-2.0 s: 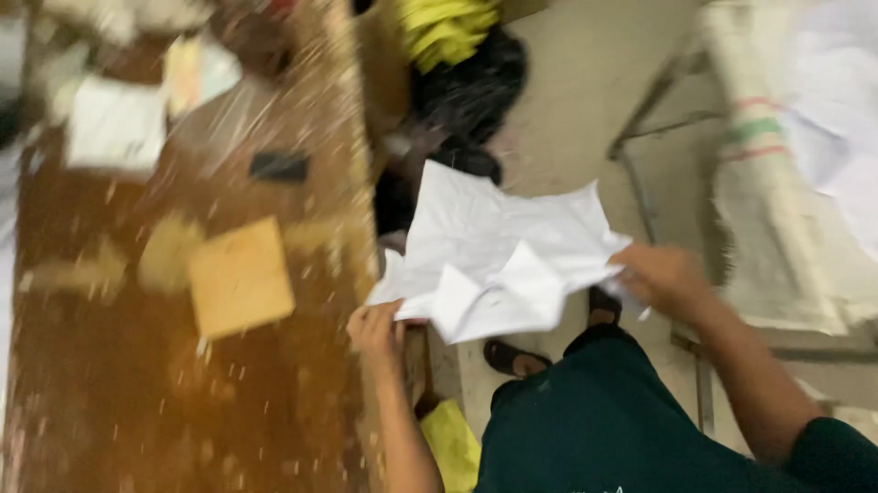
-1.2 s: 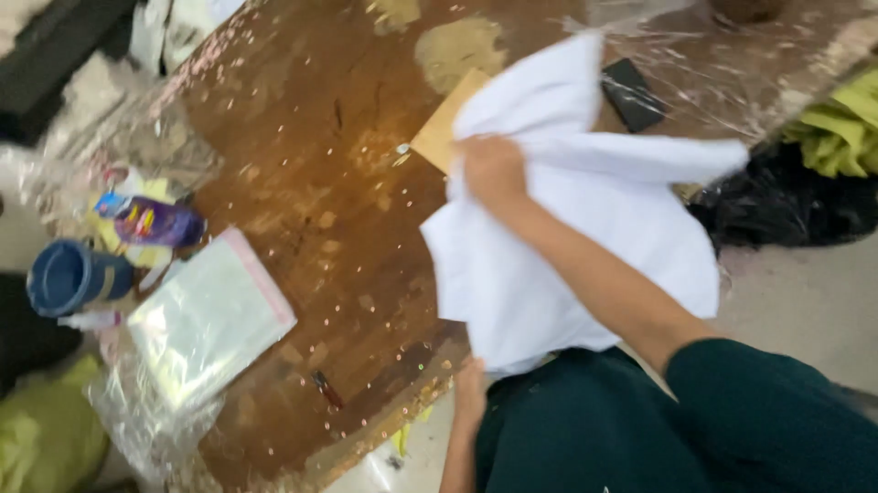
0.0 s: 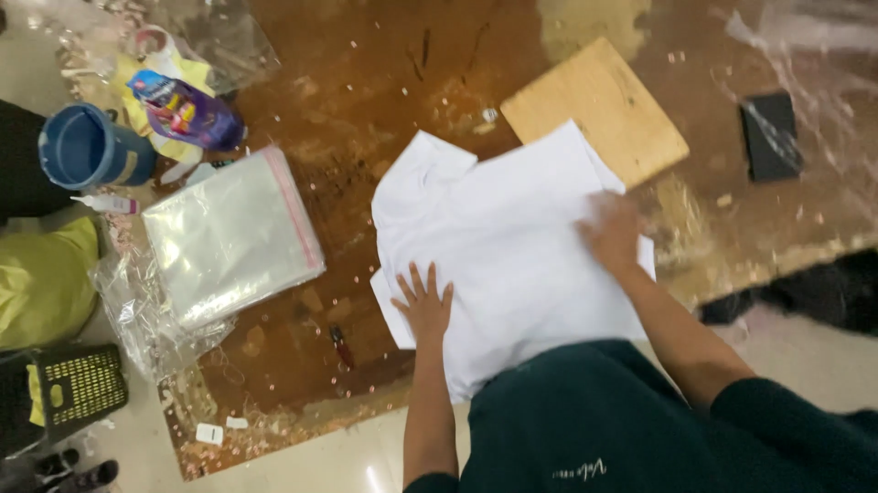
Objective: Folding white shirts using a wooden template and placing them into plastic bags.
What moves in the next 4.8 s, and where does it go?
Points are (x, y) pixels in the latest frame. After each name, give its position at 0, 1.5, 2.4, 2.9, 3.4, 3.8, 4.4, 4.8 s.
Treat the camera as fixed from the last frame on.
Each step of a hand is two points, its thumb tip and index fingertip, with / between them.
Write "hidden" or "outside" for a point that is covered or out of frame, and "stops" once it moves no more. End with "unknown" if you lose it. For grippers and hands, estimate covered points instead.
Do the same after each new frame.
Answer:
white collared shirt: (510, 253) (526, 235) (526, 235) (526, 235) (536, 261) (531, 252) stops
wooden folding board: (597, 110) (450, 299) (443, 283) (426, 274) stops
left hand: (451, 284)/(431, 265) (391, 357)/(374, 347) (388, 348)/(374, 344) (430, 418)/(422, 415) (484, 430)/(475, 415) (476, 392)/(467, 383) (487, 364)/(480, 346) (477, 415)/(476, 409)
right hand: (579, 225)/(589, 199) (471, 229)/(476, 230) (499, 355)/(495, 329) (605, 362)/(613, 341) (626, 335)/(612, 335) (560, 315)/(567, 308) (683, 346)/(680, 349) (666, 387)/(672, 372)

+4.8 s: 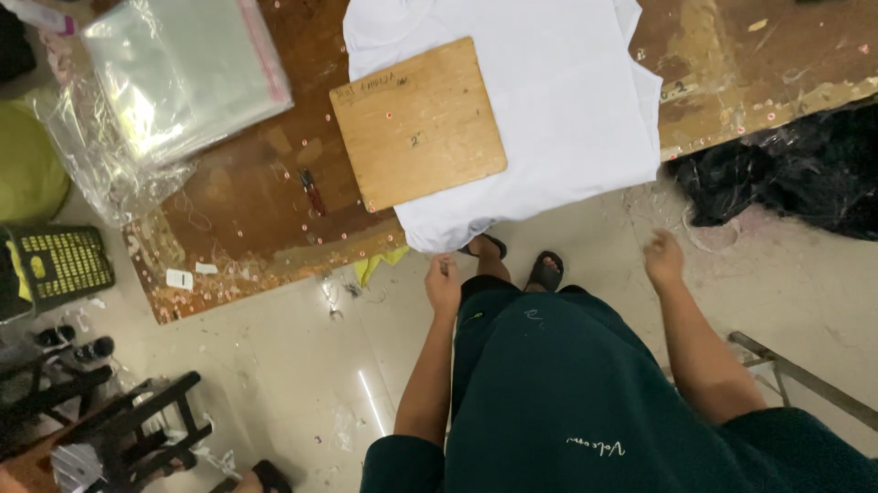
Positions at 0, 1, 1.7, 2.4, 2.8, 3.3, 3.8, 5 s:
white collared shirt: (519, 99) (498, 69) (497, 55) (484, 36) (476, 21) (490, 49) (485, 89) (486, 89)
left hand: (448, 261)/(448, 257) (388, 130)/(388, 112) (433, 165)/(427, 144) (470, 105)/(446, 74) (425, 61)/(412, 42) outside/(356, 17) (376, 116)/(385, 113) (434, 116)/(424, 88)
right hand: (649, 246)/(658, 233) (588, 103)/(598, 94) (605, 108)/(620, 85) (503, 51)/(500, 51) outside outside (557, 49)/(553, 32) (495, 59)/(497, 35)

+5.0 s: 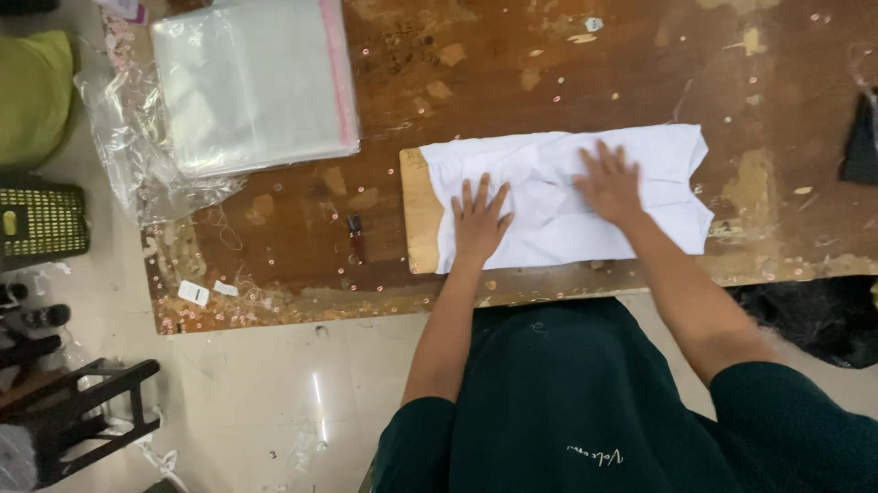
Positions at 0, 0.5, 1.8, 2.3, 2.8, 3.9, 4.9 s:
white collared shirt: (562, 199) (567, 194) (572, 194) (561, 191) (530, 193) (480, 202) (517, 181)
wooden folding board: (418, 211) (418, 211) (418, 211) (418, 211) (418, 211) (420, 202) (534, 261)
left hand: (511, 214)/(507, 185) (626, 238)/(634, 209) (677, 259)/(679, 227) (682, 255)/(688, 225) (598, 252)/(591, 246) (441, 265)/(433, 274) (519, 263)/(501, 257)
right hand: (579, 176)/(583, 151) (700, 131)/(706, 109) (804, 80)/(861, 46) (682, 136)/(684, 126) (595, 103)/(590, 101) (470, 146)/(464, 127) (584, 156)/(585, 142)

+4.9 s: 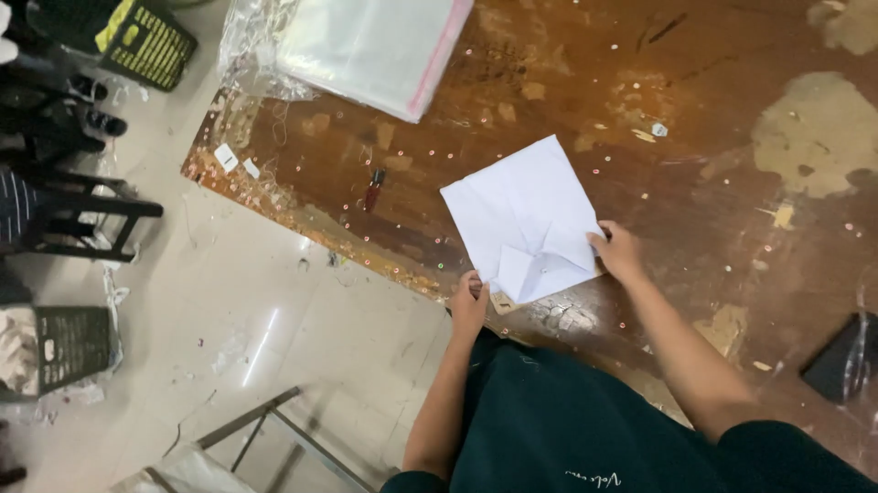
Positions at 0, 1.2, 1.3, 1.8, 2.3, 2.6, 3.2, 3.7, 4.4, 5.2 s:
white collared shirt: (524, 222) (531, 212) (530, 213) (534, 213) (538, 251) (542, 255) (543, 229) (543, 226) (546, 230) (625, 313)
wooden folding board: (503, 300) (635, 369) (672, 385) (712, 234) stops
clear plastic bag: hidden hidden hidden hidden hidden hidden hidden (372, 6) (410, 29) (494, 200)
left hand: (484, 284)/(475, 273) (510, 207)/(507, 184) (527, 222)/(528, 197) (569, 266)/(568, 238) (526, 272)/(522, 248) (503, 268)/(478, 261) (536, 270)/(541, 249) (420, 89)/(419, 85) (429, 97)/(428, 100) (539, 281)/(548, 254)
right hand: (589, 234)/(598, 224) (630, 448)/(658, 446) (684, 467)/(703, 464) (641, 261)/(651, 253) (583, 259)/(599, 253) (588, 265)/(600, 258) (531, 227)/(541, 233) (540, 223)/(550, 236) (546, 228)/(554, 242) (621, 315)/(625, 333)

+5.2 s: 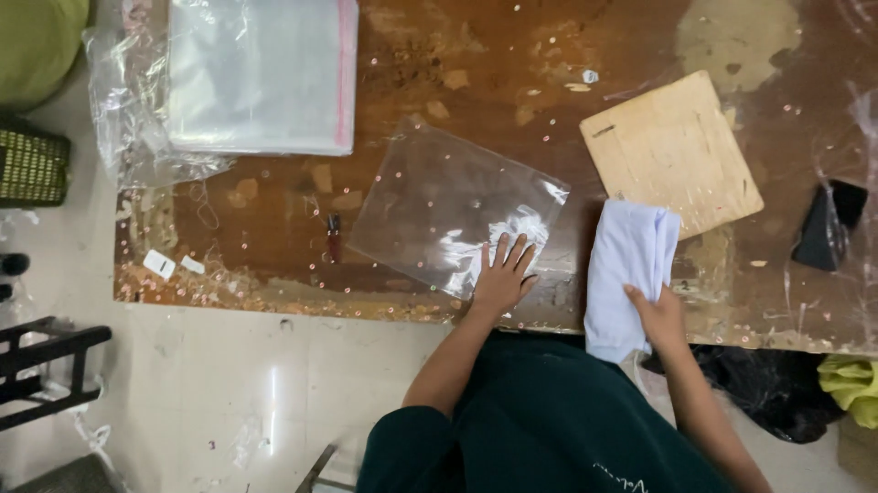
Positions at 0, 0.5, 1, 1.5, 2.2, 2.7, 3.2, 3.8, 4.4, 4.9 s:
white collared shirt: (630, 278) (569, 276) (530, 233) (496, 203) (495, 220) (496, 220) (492, 224) (497, 220) (495, 227) (530, 181)
clear plastic bag: (460, 212) (480, 199) (495, 195) (509, 243) (503, 233) (499, 225) (484, 217) (495, 229) (498, 241) (539, 195)
left hand: (535, 275)/(534, 246) (527, 233)/(546, 221) (581, 286)/(596, 263) (612, 359)/(625, 312) (519, 299)/(495, 273) (565, 291)/(566, 290) (547, 284)/(548, 284) (557, 303)/(559, 299) (474, 287)/(441, 284) (585, 247)/(572, 207)
right hand: (627, 282)/(637, 297) (587, 310)/(587, 297) (548, 276)/(553, 263) (492, 246)/(512, 226) (526, 279)/(533, 242) (501, 236)/(508, 206) (486, 174)/(487, 174) (516, 266)/(505, 249) (577, 285)/(583, 262) (543, 284)/(530, 286)

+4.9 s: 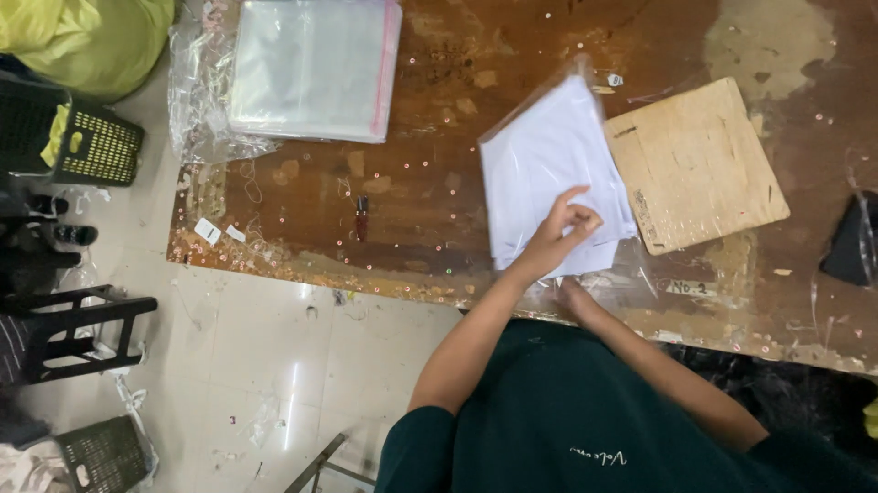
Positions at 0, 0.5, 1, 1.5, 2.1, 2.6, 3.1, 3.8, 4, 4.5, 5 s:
white collared shirt: (556, 178) (533, 186) (518, 178) stops
clear plastic bag: (560, 185) (536, 194) (529, 187) (523, 193) (523, 194) (521, 192) (521, 191) (511, 187) (510, 187) (513, 188) (523, 184)
left hand: (595, 224)/(586, 188) (488, 272)/(481, 240) (488, 278)/(482, 269) (486, 286)/(493, 279) (471, 258)/(481, 268) (479, 272)/(483, 271) (472, 268)/(482, 270) (462, 261)/(472, 269) (458, 260)/(472, 267) (453, 262)/(462, 267) (463, 274)/(467, 250)
right hand: (561, 279)/(548, 281) (581, 281)/(587, 256) (554, 283)/(557, 270) (495, 297)/(496, 293) (743, 249)/(740, 251) (491, 293)/(485, 284) (499, 307)/(501, 301) (474, 286)/(474, 281) (477, 287)/(478, 281) (641, 273)/(634, 272) (648, 263)/(654, 249)

